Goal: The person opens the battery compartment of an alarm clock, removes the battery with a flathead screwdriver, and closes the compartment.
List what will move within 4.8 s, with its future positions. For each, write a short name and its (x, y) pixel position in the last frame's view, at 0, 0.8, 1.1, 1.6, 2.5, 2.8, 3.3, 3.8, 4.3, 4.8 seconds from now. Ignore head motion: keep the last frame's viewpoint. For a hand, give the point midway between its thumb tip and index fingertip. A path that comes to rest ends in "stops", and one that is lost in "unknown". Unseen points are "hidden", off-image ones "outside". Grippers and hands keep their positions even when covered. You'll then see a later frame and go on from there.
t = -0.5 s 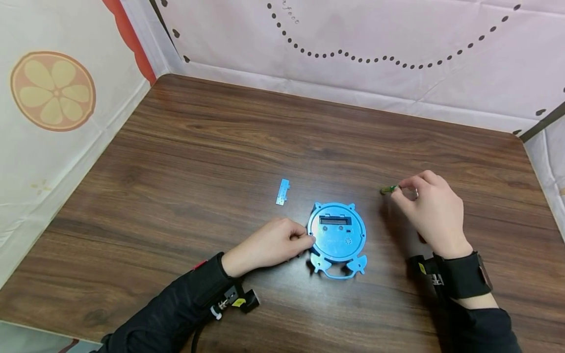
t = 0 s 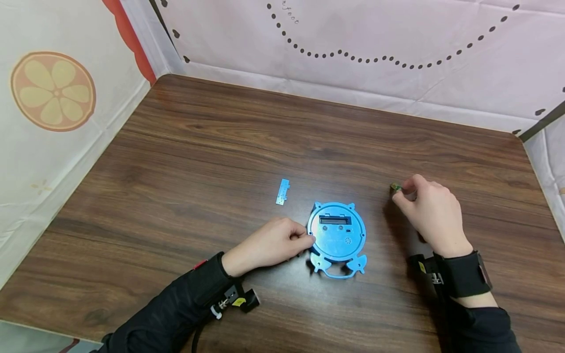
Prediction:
left hand: (289, 243) (291, 244) (290, 243) (290, 243) (290, 243) (291, 244) (288, 243) (293, 245) (276, 206) (273, 196)
right hand: (388, 192) (383, 197) (379, 200) (377, 202) (370, 198) (349, 202) (337, 213) stops

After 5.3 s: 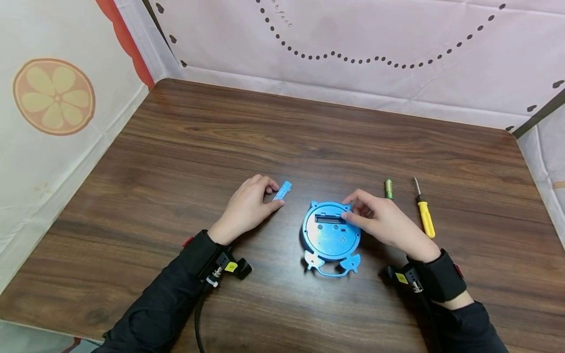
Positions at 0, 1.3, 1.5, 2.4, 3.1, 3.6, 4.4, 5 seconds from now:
small blue battery cover: (282, 191) (311, 196) (319, 201) (337, 212) (338, 213) (336, 210) stops
left hand: (270, 197) (289, 199) (294, 203) (311, 210) (314, 211) (312, 209) stops

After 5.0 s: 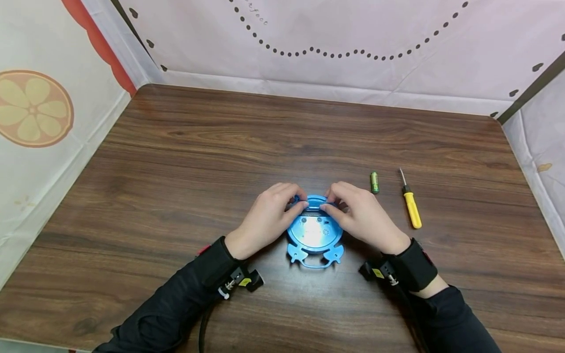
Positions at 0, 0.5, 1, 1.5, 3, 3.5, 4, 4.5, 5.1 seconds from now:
small blue battery cover: (315, 204) (312, 206) (316, 210) (315, 212) (315, 212) (315, 215) (315, 219) stops
left hand: (294, 203) (293, 202) (294, 208) (293, 211) (293, 213) (292, 219) stops
right hand: (313, 207) (314, 209) (317, 210) (316, 214) (316, 216) (317, 221) (317, 224) (314, 221) (311, 216)

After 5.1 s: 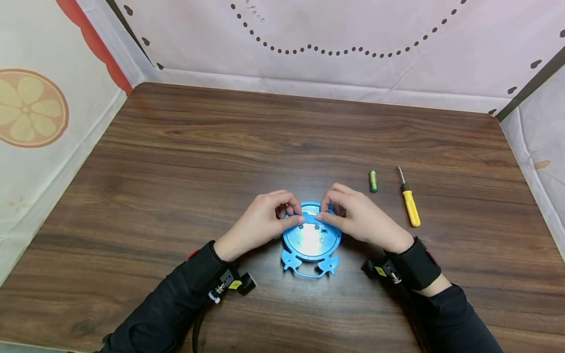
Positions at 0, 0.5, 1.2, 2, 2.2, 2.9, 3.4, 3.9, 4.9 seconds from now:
left hand: (290, 218) (289, 217) (291, 217) (292, 220) (291, 222) (278, 239) (280, 240) stops
right hand: (310, 215) (310, 216) (309, 218) (309, 219) (309, 221) (312, 251) (310, 246) (315, 247) (330, 233)

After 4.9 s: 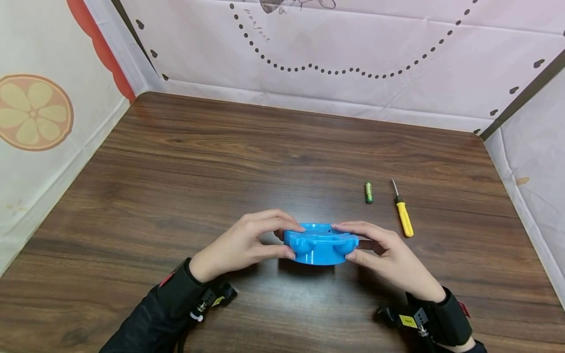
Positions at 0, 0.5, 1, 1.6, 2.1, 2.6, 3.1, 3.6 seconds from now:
blue alarm clock: (320, 244) (318, 234) (320, 237) (317, 236) (317, 235) (314, 233) stops
left hand: (286, 244) (285, 231) (286, 222) (285, 220) (284, 216) (282, 216) stops
right hand: (330, 239) (333, 226) (335, 218) (331, 219) (330, 216) (325, 218) (321, 219) (320, 211)

